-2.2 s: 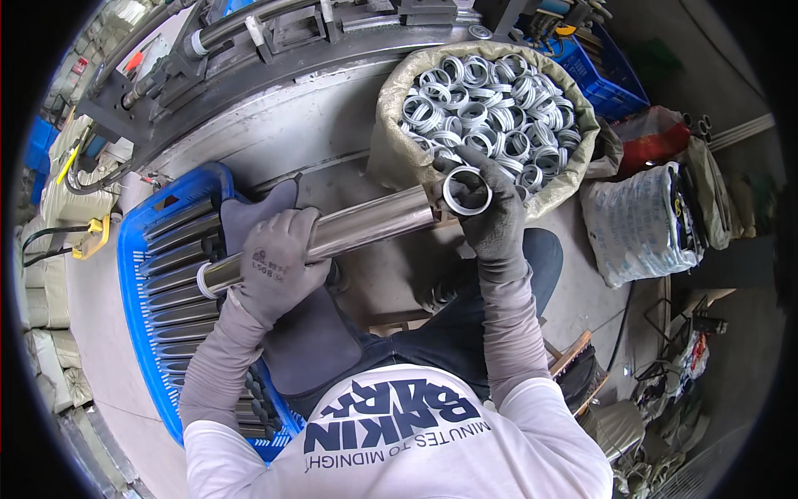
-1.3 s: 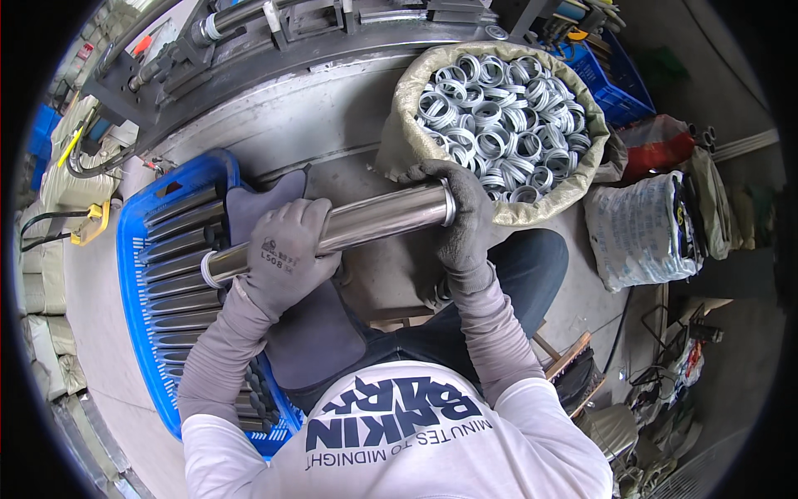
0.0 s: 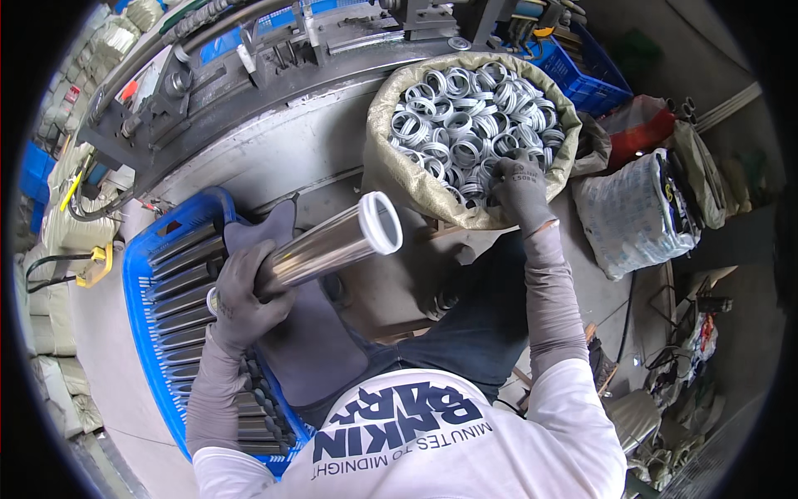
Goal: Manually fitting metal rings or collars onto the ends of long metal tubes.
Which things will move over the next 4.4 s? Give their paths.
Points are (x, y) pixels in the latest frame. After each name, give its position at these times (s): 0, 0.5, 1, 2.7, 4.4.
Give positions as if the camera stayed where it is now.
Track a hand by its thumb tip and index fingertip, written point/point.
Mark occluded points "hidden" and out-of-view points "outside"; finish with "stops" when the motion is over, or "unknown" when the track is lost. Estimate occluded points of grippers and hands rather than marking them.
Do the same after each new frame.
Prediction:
shiny steel tube: (305, 256) (315, 248) (263, 26) hidden (248, 45)
shiny steel tube: hidden hidden hidden (165, 254) (164, 208)
silver metal ring: (382, 222) (391, 213) outside hidden (374, 5)
silver metal ring: hidden (490, 152) (479, 166) (396, 204) (327, 227)
left hand: (285, 290)/(271, 244) (287, 284)/(278, 236) (266, 41)/(263, 10) (188, 241)/(178, 205) (189, 204)/(181, 155)
right hand: (494, 180)/(498, 174) (512, 152)/(487, 129) (498, 160)/(478, 141) (409, 183)/(381, 177) (453, 148)/(459, 126)

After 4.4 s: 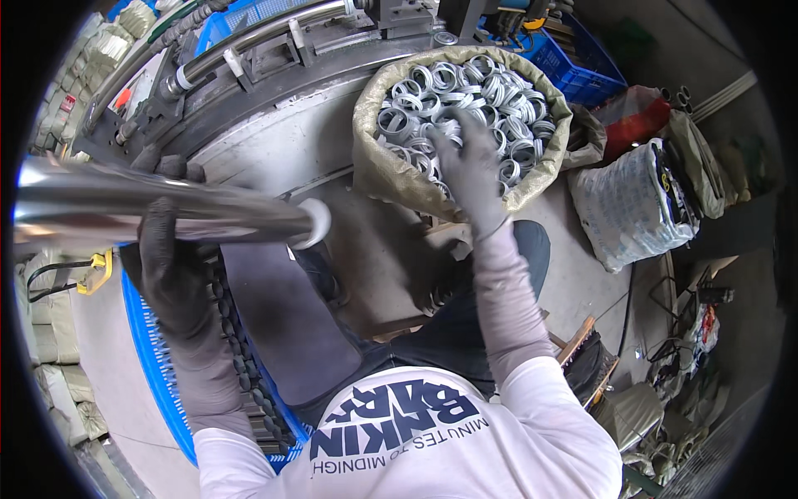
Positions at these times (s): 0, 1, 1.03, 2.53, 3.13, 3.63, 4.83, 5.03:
shiny steel tube: (156, 210) (311, 254) (310, 254) (305, 256) (294, 261) (261, 129) (251, 41) (251, 41)
silver metal ring: (312, 223) (208, 308) (208, 307) (210, 308) (200, 319) (160, 196) hidden hidden
silver metal ring: (449, 131) (411, 208) (412, 207) (394, 212) (379, 211) (373, 80) (353, 9) (352, 2)
silver metal ring: hidden hidden hidden hidden hidden (464, 149) (506, 158) (488, 158)
left hand: (179, 206)/(171, 159) (321, 270)/(309, 233) (321, 270)/(308, 233) (326, 269)/(312, 231) (297, 286)/(284, 243) (267, 147)/(259, 105) (182, 226)/(170, 203) (185, 297)/(176, 278)
right hand: (440, 143)/(446, 120) (404, 199)/(383, 180) (405, 200)/(385, 180) (388, 187)/(371, 191) (454, 134)/(459, 124) (467, 151)/(457, 122) (532, 140)/(531, 118) (479, 161)/(482, 129)

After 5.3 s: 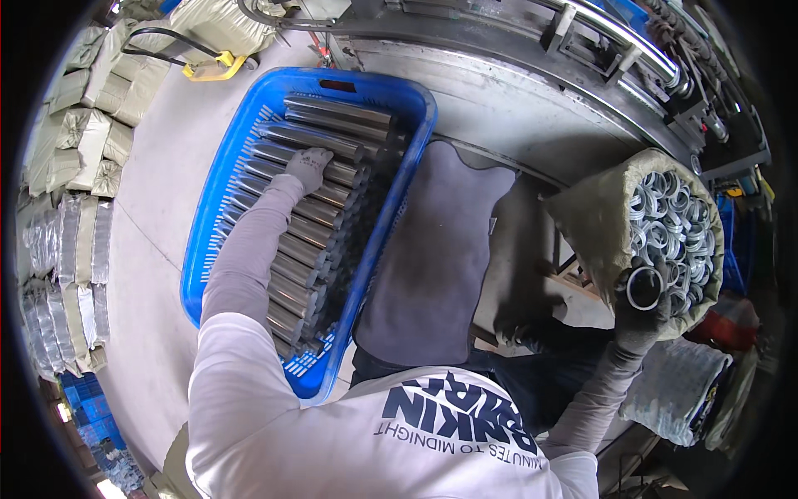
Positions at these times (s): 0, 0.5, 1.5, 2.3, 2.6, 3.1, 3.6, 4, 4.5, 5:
shiny steel tube: (305, 163) (359, 126) (498, 255) (630, 198) (547, 251) (553, 264) (546, 261) (536, 260) stops
silver metal ring: (645, 288) (597, 269) (560, 273) (469, 245) (404, 227) (406, 229) (402, 225) (398, 224) (382, 225) (378, 223)
silver metal ring: hidden hidden hidden hidden (686, 270) (633, 292) (635, 294) (625, 293) (632, 282) (628, 286)
left hand: (320, 171)/(330, 152) (360, 149)/(372, 110) (518, 284)/(551, 242) (552, 220)/(573, 169) (516, 256)/(537, 218) (518, 270)/(542, 233) (518, 272)/(538, 234) (515, 269)/(535, 230) (501, 257)/(521, 222) (497, 259)/(516, 226)
right hand: (668, 299)/(657, 256) (624, 260)/(599, 235) (571, 259)/(557, 247) (667, 275)/(677, 253) (664, 283)/(687, 257) (604, 312)/(629, 258) (641, 283)/(622, 257) (627, 268)/(610, 253) (659, 248)/(672, 235) (655, 260)/(669, 243)

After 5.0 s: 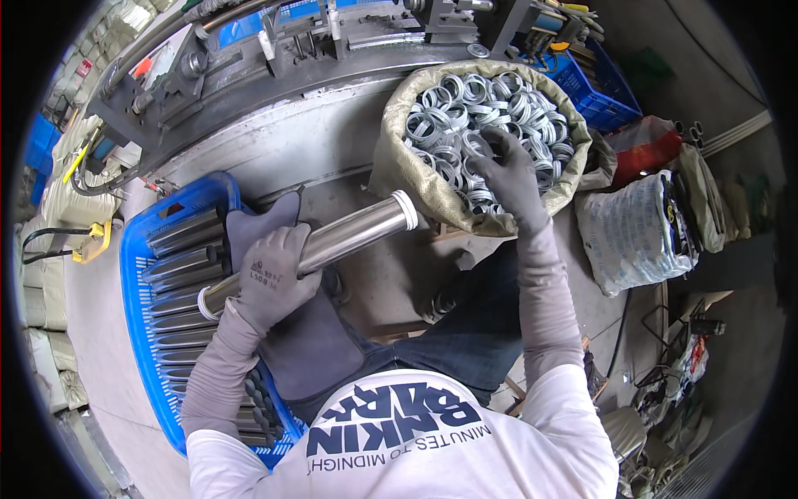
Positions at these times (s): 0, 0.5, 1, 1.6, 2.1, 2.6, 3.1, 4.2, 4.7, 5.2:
shiny steel tube: (312, 252) (290, 132) (288, 6) (282, 28) stops
shiny steel tube: hidden hidden hidden hidden (210, 380) (212, 352) (279, 281) (310, 225) (322, 201) (323, 250)
silver metal ring: (207, 303) (174, 188) (194, 56) hidden hidden hidden hidden (215, 55) stops
silver metal ring: (405, 210) (415, 98) outside (373, 5) (373, 5) (373, 5) hidden hidden hidden hidden
silver metal ring: (480, 147) (469, 182) (459, 210) (462, 205) (474, 199) (441, 218) (385, 232) (446, 209) (330, 253) (217, 300)
silver metal ring: hidden hidden hidden hidden hidden hidden hidden hidden (479, 150) (433, 203)
left hand: (314, 270)/(306, 235) (295, 153)/(290, 111) (297, 16)/outside (278, 108)/(291, 75) (225, 379)/(213, 355) (235, 353)/(213, 324) (325, 279)/(318, 230) (348, 320)/(342, 285) (319, 230)/(305, 183) (338, 262)/(326, 230)
right hand: (475, 159)/(481, 134) (468, 191)/(473, 170) (481, 188)/(439, 187) (477, 188)/(452, 180) (467, 195)/(466, 162) (463, 196)/(427, 190) (383, 216)/(364, 213) (435, 198)/(429, 179) (472, 174)/(466, 148) (431, 199)/(423, 178)

